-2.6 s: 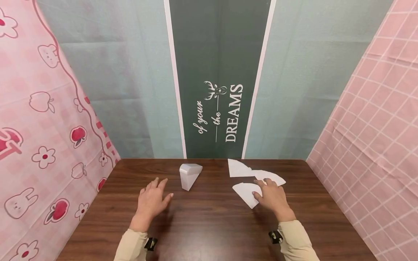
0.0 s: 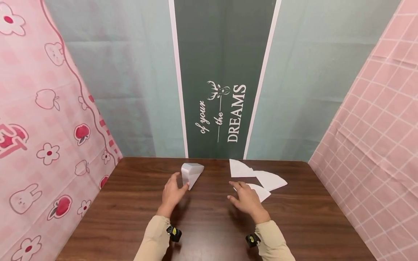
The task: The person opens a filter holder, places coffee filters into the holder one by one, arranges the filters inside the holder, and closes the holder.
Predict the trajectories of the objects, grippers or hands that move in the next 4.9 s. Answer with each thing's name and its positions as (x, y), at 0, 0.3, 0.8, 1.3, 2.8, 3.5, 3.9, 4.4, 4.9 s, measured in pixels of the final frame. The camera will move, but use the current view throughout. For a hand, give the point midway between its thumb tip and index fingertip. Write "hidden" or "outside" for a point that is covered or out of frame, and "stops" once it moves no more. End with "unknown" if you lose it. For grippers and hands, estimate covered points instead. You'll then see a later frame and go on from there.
translucent plastic filter holder with hinged lid: (191, 175) (191, 175) (191, 174) (191, 173) (189, 172) (194, 176) (199, 180) (205, 188) (208, 195)
left hand: (187, 180) (187, 180) (189, 180) (189, 180) (189, 180) (192, 185) (196, 189) (200, 197) (203, 202)
right hand: (234, 191) (231, 191) (227, 191) (224, 191) (217, 184) (220, 188) (224, 188) (229, 190) (229, 195)

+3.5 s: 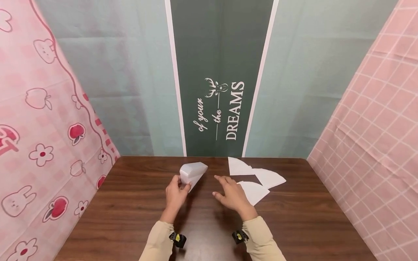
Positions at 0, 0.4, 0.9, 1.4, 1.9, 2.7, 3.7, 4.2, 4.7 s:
translucent plastic filter holder with hinged lid: (192, 175) (198, 179) (204, 187) (207, 194) (210, 198) (210, 200) (206, 198) stops
left hand: (191, 184) (195, 188) (199, 196) (202, 201) (204, 204) (205, 205) (202, 200) stops
right hand: (219, 186) (223, 187) (228, 189) (228, 193) (229, 196) (224, 198) (213, 198) stops

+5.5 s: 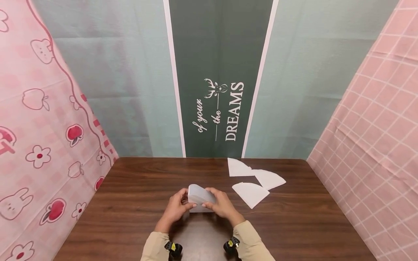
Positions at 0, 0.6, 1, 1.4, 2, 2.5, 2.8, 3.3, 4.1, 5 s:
left hand: (198, 202) (197, 202) (196, 202) (194, 202) (188, 202) (183, 202) stops
right hand: (207, 200) (211, 198) (214, 198) (215, 198) (223, 203) (225, 204) (223, 204) (229, 202) (241, 200) (256, 194)

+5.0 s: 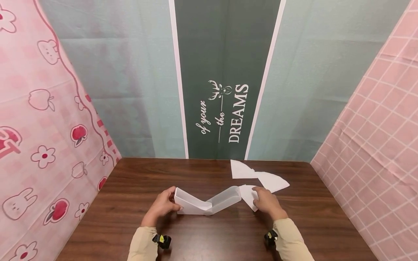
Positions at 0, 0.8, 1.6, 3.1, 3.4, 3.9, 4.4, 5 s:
white paper coffee filter: (251, 196) (253, 196) (253, 196) (254, 188) (253, 185) (251, 180) (246, 176) (233, 177)
right hand: (259, 197) (266, 197) (268, 201) (273, 190) (274, 188) (273, 184) (267, 180) (256, 180)

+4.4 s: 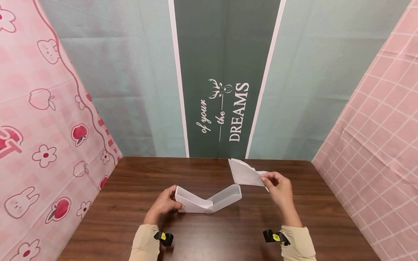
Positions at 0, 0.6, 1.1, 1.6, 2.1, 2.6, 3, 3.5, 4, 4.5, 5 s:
white paper coffee filter: (246, 175) (233, 176) (225, 178) (217, 181) (210, 184) (205, 187) (203, 186) (198, 187) (193, 190) stops
right hand: (268, 179) (257, 179) (249, 180) (240, 183) (233, 185) (228, 187) (226, 187) (220, 188) (215, 188) (212, 190) (210, 192)

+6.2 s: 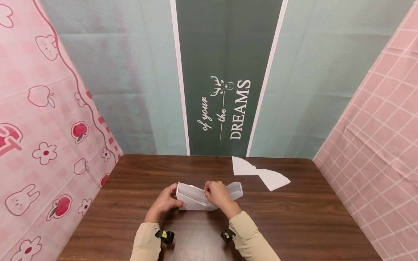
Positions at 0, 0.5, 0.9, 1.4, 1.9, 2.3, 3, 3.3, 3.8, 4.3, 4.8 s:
right hand: (209, 194) (210, 196) (211, 197) (209, 198) (209, 199) (208, 200) (207, 208) (207, 207) (213, 200) (222, 195) (228, 192)

